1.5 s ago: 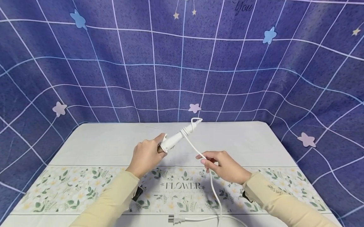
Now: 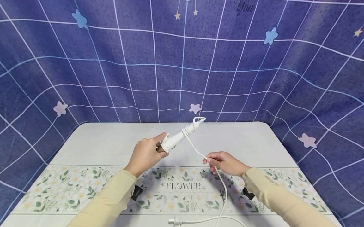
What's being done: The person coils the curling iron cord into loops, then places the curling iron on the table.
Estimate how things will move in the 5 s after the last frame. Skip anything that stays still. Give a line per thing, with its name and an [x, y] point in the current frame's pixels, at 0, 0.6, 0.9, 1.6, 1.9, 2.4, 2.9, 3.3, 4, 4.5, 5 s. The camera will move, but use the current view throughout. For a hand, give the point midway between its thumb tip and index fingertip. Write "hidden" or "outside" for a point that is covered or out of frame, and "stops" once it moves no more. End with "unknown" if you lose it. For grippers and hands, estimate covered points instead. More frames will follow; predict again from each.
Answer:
white curling iron: [169, 143] [175, 153] [177, 158] [180, 165] [179, 165] [180, 165] [177, 160] [175, 155] [173, 151] [168, 141] [166, 140]
white power cord: [214, 165] [215, 162] [216, 162] [209, 140] [208, 140] [220, 160] [223, 179] [223, 182] [194, 155] [201, 158] [205, 160]
left hand: [164, 144] [169, 152] [171, 156] [173, 162] [173, 162] [174, 161] [171, 157] [168, 153] [167, 149] [163, 141] [160, 139]
right hand: [202, 163] [201, 154] [200, 151] [197, 142] [195, 141] [189, 141] [188, 151] [188, 156] [190, 157] [192, 157] [198, 163]

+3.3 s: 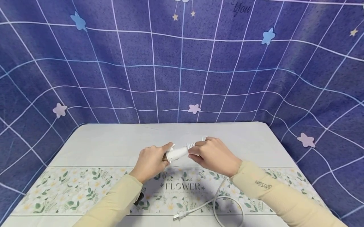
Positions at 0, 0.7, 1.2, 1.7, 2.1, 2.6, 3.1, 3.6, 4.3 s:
white curling iron: [173, 155] [172, 151] [167, 142] [165, 140] [167, 142] [172, 149] [178, 157] [179, 165] [180, 169]
white power cord: [221, 182] [193, 155] [199, 158] [203, 160] [204, 159] [202, 157] [203, 153] [201, 149] [197, 149]
left hand: [167, 153] [166, 149] [162, 142] [159, 140] [162, 142] [168, 149] [172, 155] [173, 163] [174, 165]
right hand: [187, 156] [189, 157] [191, 157] [197, 163] [200, 162] [199, 159] [201, 154] [197, 149] [193, 148]

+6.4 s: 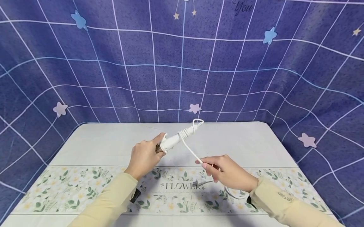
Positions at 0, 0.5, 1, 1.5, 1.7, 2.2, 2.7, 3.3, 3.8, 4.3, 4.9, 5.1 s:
white curling iron: [168, 144] [170, 143] [168, 142] [173, 148] [176, 152] [180, 162] [182, 172] [181, 172] [180, 167] [177, 158] [172, 149] [171, 148]
white power cord: [200, 161] [202, 164] [204, 164] [203, 160] [201, 157] [202, 159] [200, 153] [196, 154] [195, 161] [191, 156] [186, 150] [185, 149]
left hand: [161, 143] [164, 143] [163, 141] [169, 148] [172, 151] [174, 161] [176, 168] [175, 169] [173, 162] [171, 156] [165, 147] [164, 146]
right hand: [195, 165] [198, 167] [201, 171] [201, 164] [201, 161] [201, 158] [198, 149] [194, 149] [191, 155] [187, 161] [186, 158] [186, 157]

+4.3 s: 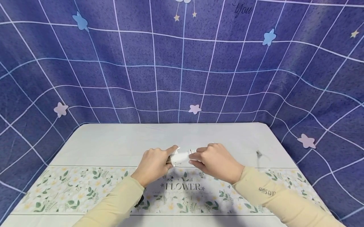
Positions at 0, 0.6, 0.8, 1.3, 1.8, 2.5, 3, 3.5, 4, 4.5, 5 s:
white curling iron: [177, 158] [172, 149] [171, 148] [170, 146] [168, 144] [168, 143] [173, 149] [179, 159] [181, 170] stops
white power cord: [191, 156] [186, 150] [185, 149] [188, 149] [190, 153] [190, 158] [195, 158] [198, 156] [199, 159] [194, 158] [194, 159]
left hand: [171, 156] [165, 148] [164, 146] [163, 144] [162, 143] [163, 143] [169, 149] [174, 158] [177, 168] stops
right hand: [187, 161] [186, 158] [186, 157] [188, 156] [192, 164] [195, 175] [198, 168] [198, 160] [199, 153] [197, 150] [195, 152]

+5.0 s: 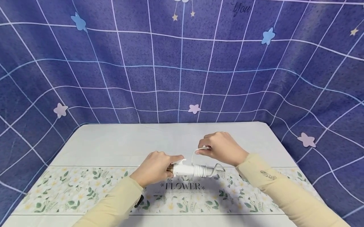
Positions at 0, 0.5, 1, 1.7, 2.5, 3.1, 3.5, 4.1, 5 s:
white curling iron: [180, 170] [179, 162] [177, 156] [174, 152] [171, 147] [172, 147] [174, 149] [179, 156] [184, 167]
left hand: [175, 166] [173, 159] [171, 155] [168, 151] [165, 146] [168, 147] [170, 149] [173, 155] [178, 164]
right hand: [194, 152] [189, 156] [190, 159] [191, 161] [196, 172] [196, 170] [196, 163] [196, 156] [197, 151]

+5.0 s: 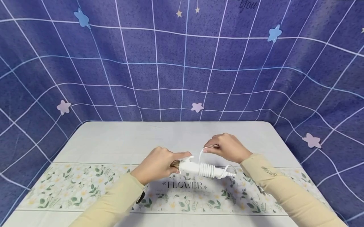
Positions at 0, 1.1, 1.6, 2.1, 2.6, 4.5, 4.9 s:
white curling iron: [187, 166] [184, 154] [180, 149] [176, 144] [176, 142] [184, 157] [186, 165]
white power cord: [200, 160] [196, 151] [195, 147] [193, 148] [193, 148] hidden [202, 163]
left hand: [181, 164] [178, 152] [174, 147] [170, 143] [170, 142] [179, 157] [182, 163]
right hand: [200, 150] [194, 151] [192, 151] [196, 159] [197, 165] unknown

